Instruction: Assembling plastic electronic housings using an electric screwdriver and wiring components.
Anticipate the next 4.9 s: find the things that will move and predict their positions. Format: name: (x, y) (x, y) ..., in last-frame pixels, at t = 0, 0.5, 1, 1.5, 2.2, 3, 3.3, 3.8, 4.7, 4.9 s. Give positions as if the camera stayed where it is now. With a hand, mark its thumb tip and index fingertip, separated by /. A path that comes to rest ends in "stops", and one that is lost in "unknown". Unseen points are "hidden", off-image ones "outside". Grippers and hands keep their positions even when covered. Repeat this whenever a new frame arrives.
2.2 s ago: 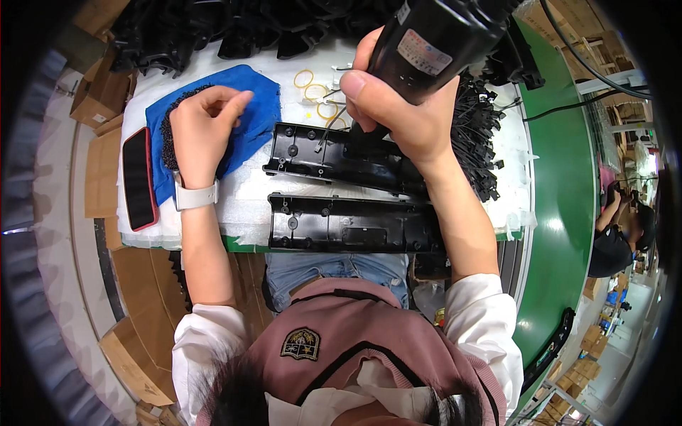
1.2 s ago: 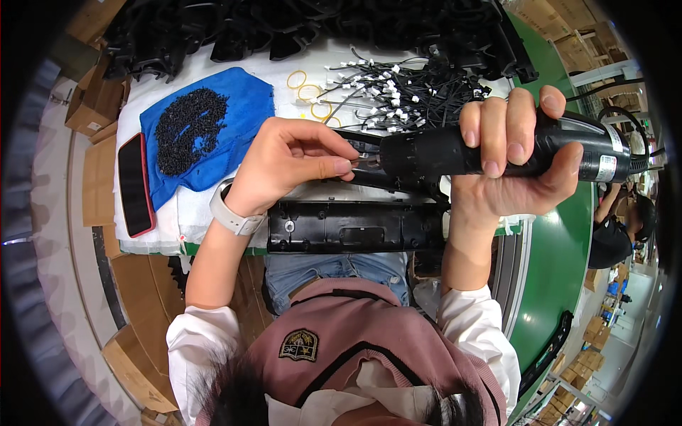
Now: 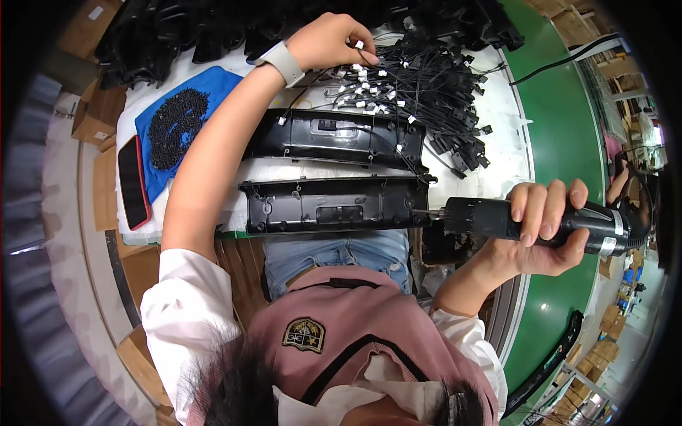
black electric screwdriver: (533, 222) (530, 231) (499, 249) (447, 293) (430, 299) (492, 268) (489, 266) (496, 266) (476, 281) (434, 305)
black wire with white connector: (371, 59) (274, 58) (319, 217) hidden hidden (290, 249) (290, 249) (290, 249) hidden hidden
left hand: (376, 66)/(370, 54) outside (337, 215)/(332, 213) (342, 214)/(330, 212) (351, 210)/(337, 211) (193, 121)/(184, 119) (192, 108)/(190, 109) (202, 113)/(199, 110) (337, 259)/(337, 232) (330, 237)/(323, 215)
right hand: (587, 243)/(582, 197) (581, 251)/(578, 205) (543, 291)/(549, 231) (418, 350)/(437, 304) (361, 334)/(381, 294) (501, 334)/(526, 273) (476, 318)/(510, 267) (484, 328)/(520, 260) (506, 351)/(521, 295) (398, 364)/(415, 328)

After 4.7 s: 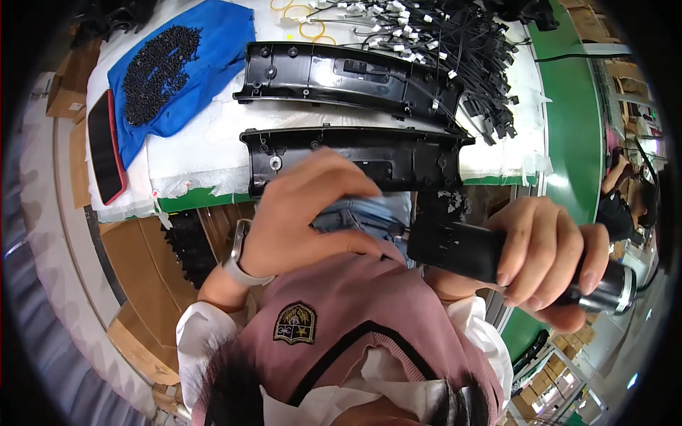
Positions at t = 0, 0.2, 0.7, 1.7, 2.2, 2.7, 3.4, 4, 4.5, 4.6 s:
black electric screwdriver: (517, 261) (475, 283) (457, 289) (542, 87) stops
black plastic housing: (357, 158) (351, 161) (350, 162) (357, 161) (276, 31) (339, 26) (357, 94) (356, 151) (202, 148) (138, 240)
left hand: (362, 229)/(366, 197) (346, 200)/(342, 176) (349, 201)/(342, 185) (318, 207)/(318, 193) (228, 122)/(205, 124) (284, 81)/(270, 74) (318, 101)/(338, 37) (330, 157)/(344, 111) (190, 235)/(172, 213) (152, 266)/(151, 253)
right hand: (560, 337)/(580, 285) (458, 357)/(486, 320) (409, 348)/(433, 311) (525, 70)/(544, 56) (447, 55)/(446, 45) (452, 16)/(450, 21) (461, 13)/(461, 14) (470, 16)/(477, 5) (499, 25)/outside outside

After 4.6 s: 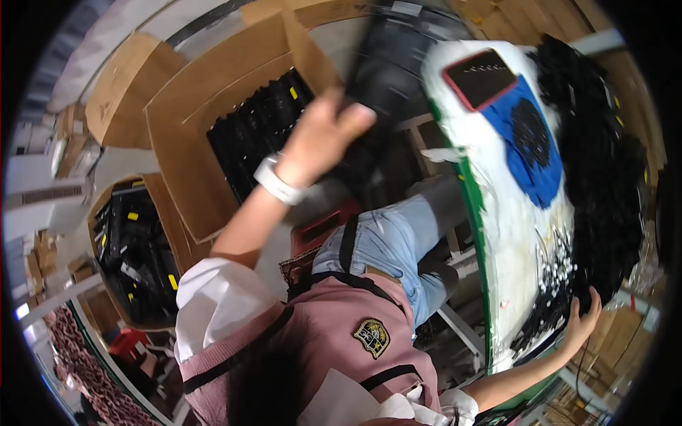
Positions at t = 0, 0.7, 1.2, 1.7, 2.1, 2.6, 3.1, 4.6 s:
black plastic housing: (378, 91) (301, 160) (307, 161) hidden hidden hidden hidden hidden
black plastic housing: hidden hidden hidden hidden hidden (593, 293) (603, 305) (542, 263)
black plastic housing: hidden hidden hidden hidden hidden hidden (592, 305) (515, 261)
left hand: (369, 118)/(363, 109) (309, 173)/(291, 178) (289, 161)/(290, 165) (421, 6)/(427, 7) (551, 267)/(558, 264) (525, 277)/(529, 279) (524, 279)/(530, 281) (504, 223)/(521, 203)
right hand: (579, 304)/(592, 290) (576, 252)/(578, 247) (552, 263)/(557, 257) (535, 292)/(543, 290) (600, 312)/(609, 316) (591, 298)/(595, 299) (608, 305)/(611, 307) (540, 311)/(553, 289)

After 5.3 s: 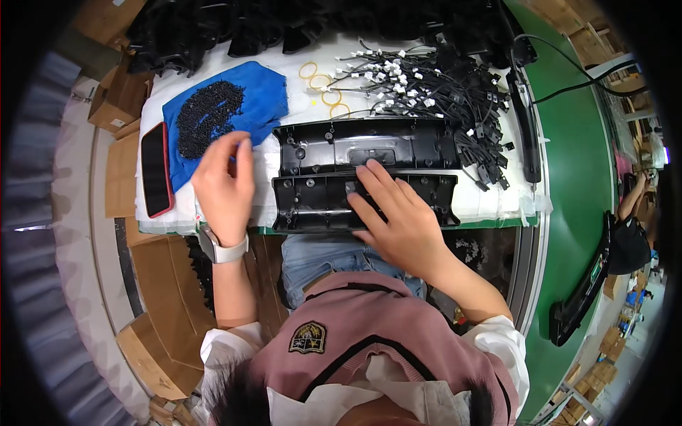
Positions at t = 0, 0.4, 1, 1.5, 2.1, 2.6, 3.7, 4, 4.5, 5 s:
black electric screwdriver: (525, 128) (525, 119) (535, 119) (582, 193) (560, 263) (570, 263) (548, 263) (550, 256) (545, 282) (538, 278)
black plastic housing: (364, 201) (366, 199) (366, 199) (366, 199) (366, 199) (366, 199) (367, 199) (378, 204) (367, 214) (367, 214)
left hand: (244, 142)/(242, 136) (209, 122)/(202, 124) (196, 113)/(191, 118) (318, 148)/(319, 148) (421, 233)/(424, 226) (453, 212)/(459, 201) (347, 183)/(363, 136) (351, 187)/(355, 149) (452, 64)/(453, 58) outside
right hand: (371, 232)/(359, 195) (526, 148)/(542, 138) (526, 139)/(538, 140) (608, 222)/(606, 136) (600, 313)/(616, 268) (609, 296)/(617, 256) (559, 289)/(565, 252) (563, 279)/(567, 246) (541, 306)/(555, 271) (556, 293)/(559, 264)

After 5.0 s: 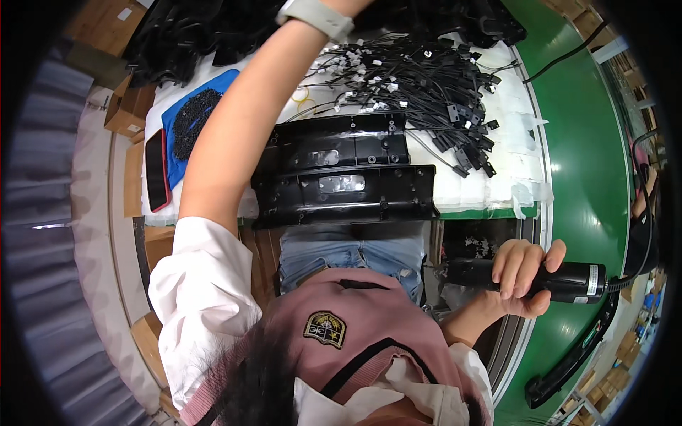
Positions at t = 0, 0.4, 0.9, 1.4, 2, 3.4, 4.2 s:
black electric screwdriver: (524, 278) (510, 270) (418, 220) (336, 167) (290, 156) (339, 163) (346, 173)
black wire with white connector: hidden (280, 90) (238, 162) (244, 150) (247, 150) (260, 154) (260, 154)
left hand: outside (314, 72)/(332, 57) (311, 171)/(318, 164) (315, 171)/(309, 170) (314, 168)/(307, 169) (235, 123)/(245, 123) (274, 150)/(289, 152)
right hand: (545, 298)/(552, 262) (533, 306)/(546, 255) (422, 329)/(445, 214) (321, 236)/(338, 152) (268, 206)/(290, 151) (348, 242)/(398, 119) (367, 315)/(415, 185)

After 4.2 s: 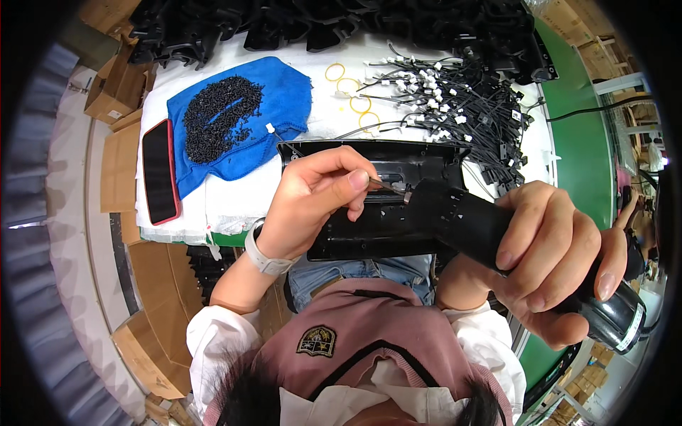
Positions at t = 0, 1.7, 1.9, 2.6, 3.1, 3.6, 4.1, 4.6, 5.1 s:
black electric screwdriver: (527, 256) (470, 248) (466, 234) (534, 247) (546, 267) (556, 310) (553, 303) (535, 310) (531, 310)
black wire with white connector: (298, 151) (295, 152) (293, 152) (311, 165) stops
black wire with white connector: hidden hidden hidden hidden hidden hidden hidden (303, 184) (335, 166)
left hand: (365, 178)/(375, 180) (364, 192)/(361, 188) (365, 190)/(359, 186) (390, 233)/(390, 226) (414, 249)/(425, 227) (500, 143)/(507, 139) (521, 15)/(519, 8) (382, 216)/(403, 207) (343, 149)/(363, 145)
right hand: (562, 354)/(601, 294) (424, 292)/(464, 232) (410, 259)/(448, 217) (592, 288)/(598, 240) (591, 301)/(597, 259) (577, 343)/(588, 313) (573, 334)/(585, 304) (550, 354)/(572, 319) (547, 355)/(564, 315)

